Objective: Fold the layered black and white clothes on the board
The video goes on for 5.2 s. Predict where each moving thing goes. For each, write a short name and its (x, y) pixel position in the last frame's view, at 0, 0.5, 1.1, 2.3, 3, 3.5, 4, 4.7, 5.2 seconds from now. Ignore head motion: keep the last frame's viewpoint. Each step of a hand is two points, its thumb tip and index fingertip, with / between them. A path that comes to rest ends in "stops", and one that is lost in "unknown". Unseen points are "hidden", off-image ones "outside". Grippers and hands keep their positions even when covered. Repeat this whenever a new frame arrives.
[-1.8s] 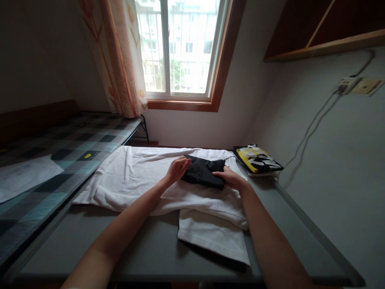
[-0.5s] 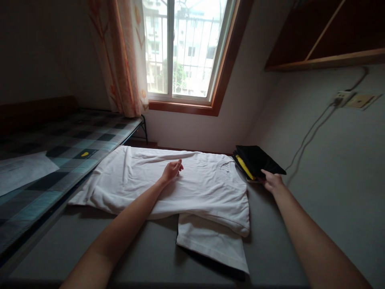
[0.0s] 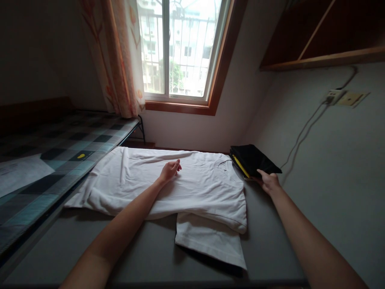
white T-shirt: (169, 186) (169, 186) (169, 186) (169, 186) (178, 184) (177, 182) (177, 170) (176, 156) (177, 156)
black T-shirt: (210, 261) (210, 261) (210, 261) (210, 261) (210, 261) (210, 260) (202, 254) (197, 215) (198, 212)
left hand: (180, 160)/(181, 170) (181, 161)/(181, 170) (182, 163)/(183, 171) (163, 189)/(164, 175) (122, 208)/(126, 187) (128, 195)/(130, 179) (141, 175)/(140, 165) (151, 158)/(148, 151) (151, 158)/(149, 153)
right hand: (254, 167)/(261, 170) (252, 162)/(255, 155) (229, 168)/(229, 164) (217, 185)/(218, 180) (233, 185)/(237, 187) (227, 186)/(219, 177) (218, 170)/(212, 165) (212, 156)/(211, 154) (214, 155)/(214, 151)

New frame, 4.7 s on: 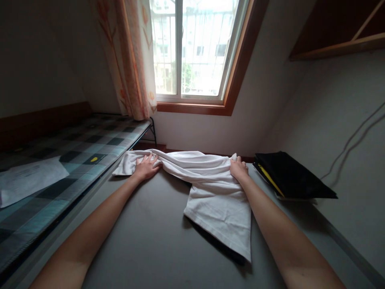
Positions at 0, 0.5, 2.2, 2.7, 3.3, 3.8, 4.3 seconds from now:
white T-shirt: (189, 166) (191, 166) (191, 162) (189, 163) (183, 179) (184, 182) (185, 185)
black T-shirt: (216, 242) (216, 239) (213, 224) (212, 223) (235, 246) (236, 247) outside
left hand: (162, 165)/(158, 156) (161, 165)/(159, 159) (141, 159)/(147, 156) (124, 162)/(126, 164) (88, 185)/(104, 182) (93, 191)/(105, 188) (127, 200)/(134, 191)
right hand: (232, 165)/(230, 162) (235, 163)/(233, 159) (236, 165)/(237, 160) (236, 175)/(239, 159) (259, 195)/(255, 191) (260, 213)/(255, 205) (271, 206)/(258, 192)

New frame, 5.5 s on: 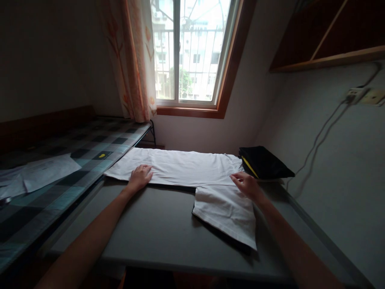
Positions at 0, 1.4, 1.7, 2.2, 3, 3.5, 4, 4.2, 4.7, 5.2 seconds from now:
left hand: (151, 172)/(152, 168) (155, 176)/(155, 171) (178, 187)/(181, 179) (201, 196)/(207, 195) (207, 175)/(202, 181) (196, 180)/(201, 177) (197, 181)/(201, 174) (196, 179)/(200, 171) (196, 178)/(198, 169) (194, 176)/(193, 169)
right hand: (231, 177)/(229, 178) (231, 177)/(231, 172) (231, 176)/(232, 172) (231, 177)/(230, 172) (235, 171)/(231, 170) (240, 183)/(233, 178) (232, 186)/(230, 183) (231, 181)/(229, 177) (227, 172)/(223, 165) (226, 178)/(225, 173)

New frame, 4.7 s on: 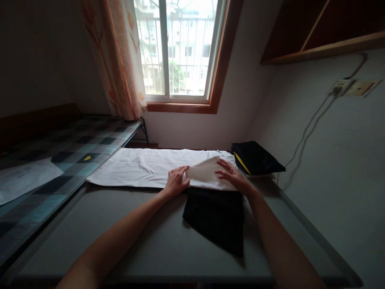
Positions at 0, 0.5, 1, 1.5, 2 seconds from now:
right hand: (218, 171)/(215, 162) (218, 175)/(218, 171) (219, 177)/(219, 175) (208, 173)/(207, 170) (203, 162)/(205, 164)

